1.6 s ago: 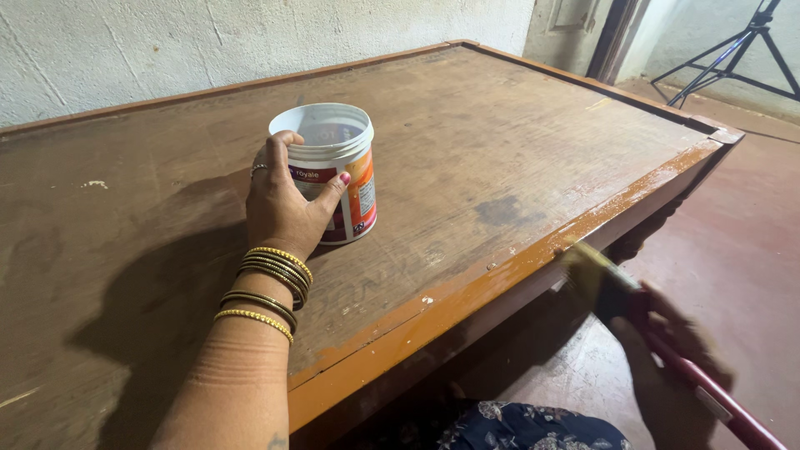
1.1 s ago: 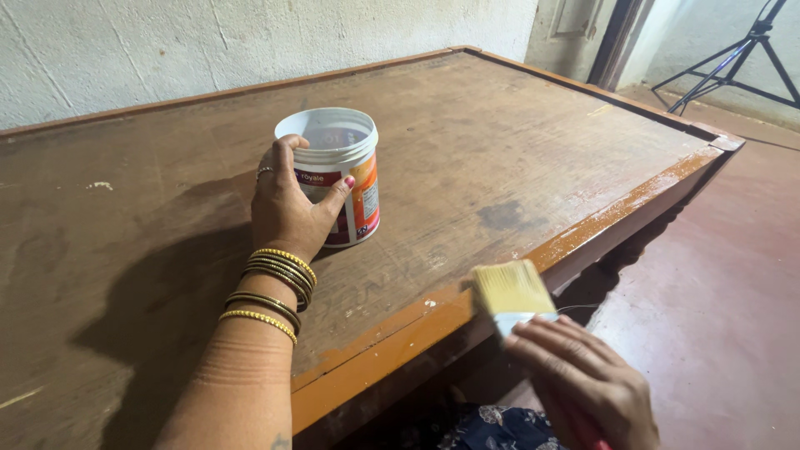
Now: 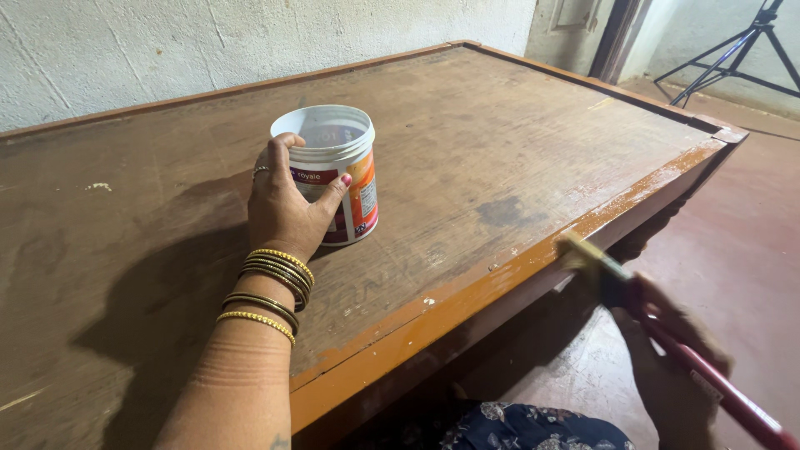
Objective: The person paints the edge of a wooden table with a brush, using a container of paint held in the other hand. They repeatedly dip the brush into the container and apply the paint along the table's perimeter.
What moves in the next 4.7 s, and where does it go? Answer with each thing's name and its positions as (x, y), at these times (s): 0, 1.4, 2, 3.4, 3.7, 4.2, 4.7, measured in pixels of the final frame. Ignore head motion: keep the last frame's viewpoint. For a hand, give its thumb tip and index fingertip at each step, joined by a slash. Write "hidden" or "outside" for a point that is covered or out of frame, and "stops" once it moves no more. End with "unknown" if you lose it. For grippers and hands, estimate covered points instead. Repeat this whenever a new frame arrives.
red-handled paintbrush: (640, 306) (619, 301) (551, 350) (650, 315) (577, 341) (577, 360) (638, 317)
right hand: (618, 318)/(645, 282) (598, 313)/(619, 271) (528, 349)/(520, 322) (628, 320)/(655, 289) (558, 349)/(574, 306) (576, 383)/(574, 328) (615, 319)/(642, 288)

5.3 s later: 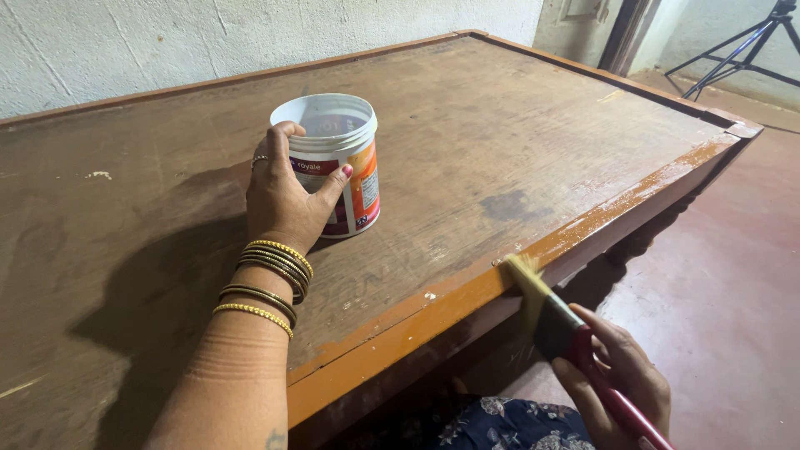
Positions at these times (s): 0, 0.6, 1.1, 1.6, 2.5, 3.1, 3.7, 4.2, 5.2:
red-handled paintbrush: (580, 350) (582, 355) (646, 320) (547, 370) (616, 339) (555, 380) (607, 346) (593, 349) (629, 340)
right hand: (560, 363)/(579, 307) (565, 371)/(567, 318) (621, 324)/(654, 285) (534, 376)/(543, 337) (598, 343)/(615, 304) (540, 390)/(539, 338) (582, 357)/(596, 309) (575, 349)/(593, 308) (604, 339)/(623, 300)

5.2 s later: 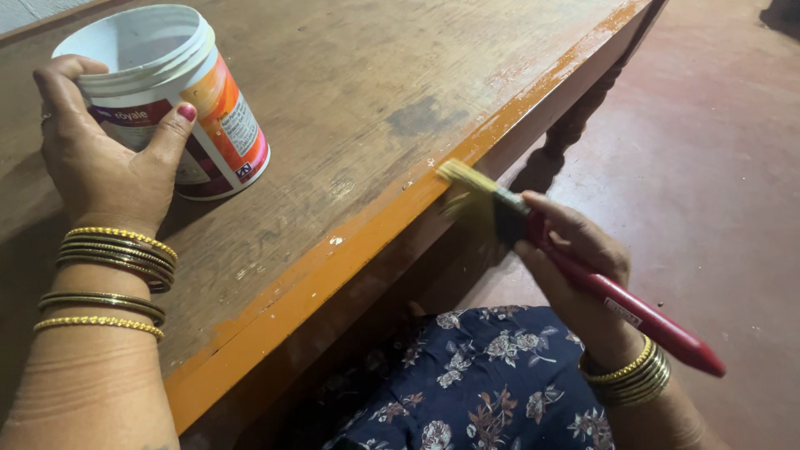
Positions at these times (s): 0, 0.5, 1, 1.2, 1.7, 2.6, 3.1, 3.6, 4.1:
red-handled paintbrush: (544, 241) (531, 255) (543, 294) (533, 268) (575, 234) (586, 219) (622, 191) (605, 206) (518, 87)
white plastic paint tub with orange label: (165, 105) (166, 104) (166, 106) (165, 104) (166, 103) (168, 105) (170, 105) (162, 104) (145, 102)
left hand: (179, 124)/(99, 90) (179, 123)/(100, 89) (180, 124)/(101, 93) (179, 124)/(100, 90) (178, 125)/(100, 89) (182, 126)/(103, 91) (184, 124)/(105, 92) (180, 115)/(95, 86) (178, 113)/(79, 72)
right hand: (520, 246)/(532, 199) (508, 250)/(520, 207) (524, 309)/(506, 249) (506, 277)/(504, 223) (554, 220)/(576, 180) (564, 220)/(568, 168) (589, 182)/(622, 145) (566, 210)/(585, 160) (477, 94)/outside

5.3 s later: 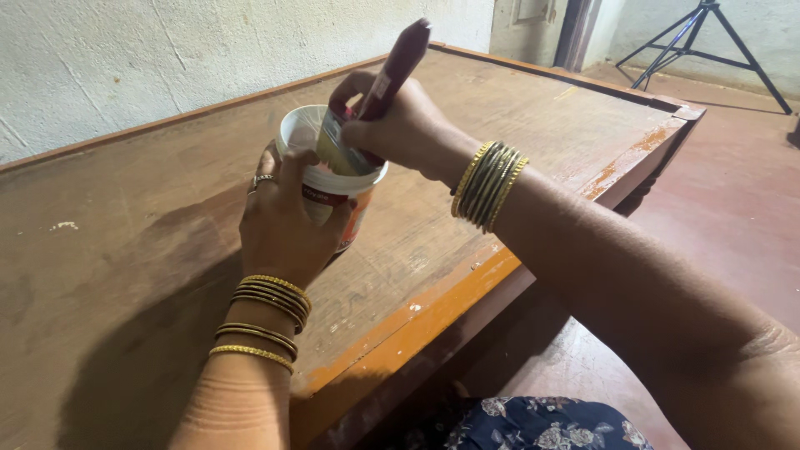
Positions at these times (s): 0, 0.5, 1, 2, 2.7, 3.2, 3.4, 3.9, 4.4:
red-handled paintbrush: (366, 115) (355, 125) (363, 115) (376, 114) (381, 139) (368, 127) (367, 127) (385, 116) (412, 105)
white plastic paint tub with orange label: (332, 183) (332, 186) (334, 183) (336, 171) (338, 176) (320, 164) (321, 164) (322, 160) (330, 162)
left hand: (347, 201)/(314, 156) (351, 204)/(310, 151) (354, 203)/(313, 151) (353, 201)/(313, 154) (351, 199)/(313, 149) (350, 192)/(305, 144) (352, 192)/(305, 143) (352, 186)/(306, 139) (354, 195)/(299, 138)
right hand: (345, 137)/(334, 105) (337, 144)/(326, 116) (337, 147)/(324, 116) (359, 124)/(360, 109) (402, 138)/(371, 120) (351, 128)/(348, 93) (349, 128)/(348, 97) (359, 120)/(356, 80) (383, 104)/(382, 67)

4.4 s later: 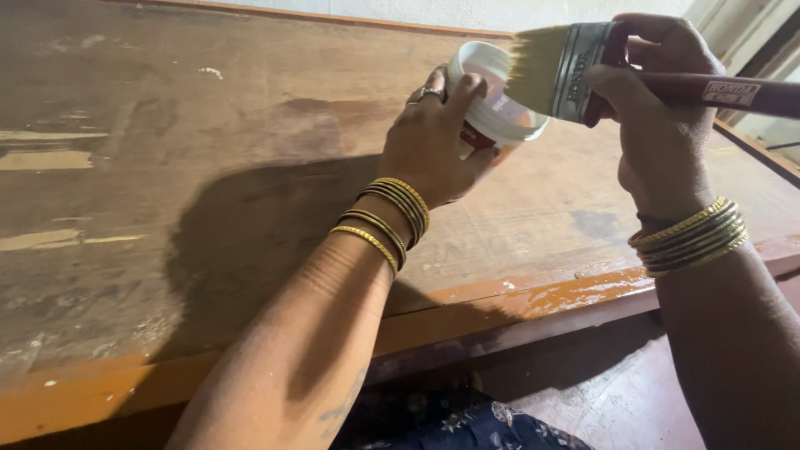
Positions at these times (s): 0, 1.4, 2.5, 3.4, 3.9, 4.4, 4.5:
red-handled paintbrush: (625, 81) (618, 58) (630, 69) (645, 76) (653, 83) (621, 95) (609, 98)
white plastic paint tub with orange label: (492, 110) (481, 113) (474, 117) (489, 129) (500, 139) (511, 138) (512, 138)
left hand: (496, 153)/(476, 74) (488, 146)/(468, 73) (482, 144)/(463, 78) (500, 158)/(476, 86) (506, 162)/(477, 88) (519, 170)/(504, 96) (531, 167)/(515, 95)
right hand: (595, 68)/(615, 28) (582, 53)/(586, 20) (586, 61)/outside (613, 72)/(635, 20) (626, 70)/(650, 18) (593, 92)/(604, 41) (580, 98)/(585, 51)

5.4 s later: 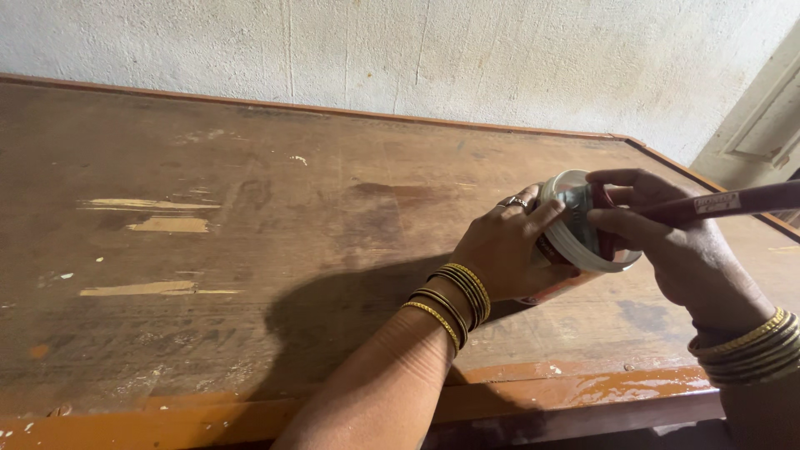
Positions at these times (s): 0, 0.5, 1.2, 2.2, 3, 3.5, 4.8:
red-handled paintbrush: (625, 219) (624, 219) (605, 217) (599, 214) (595, 219) (593, 220) (596, 226)
white plastic paint tub with orange label: (572, 240) (569, 241) (561, 239) stops
left hand: (582, 276)/(559, 197) (580, 273)/(560, 199) (585, 261)/(560, 202) (580, 256)/(557, 196) (588, 276)/(557, 197) stops
right hand: (600, 215)/(589, 183) (603, 213)/(588, 187) (571, 222)/(574, 191) (573, 210)/(578, 188) (566, 214)/(574, 192) stops

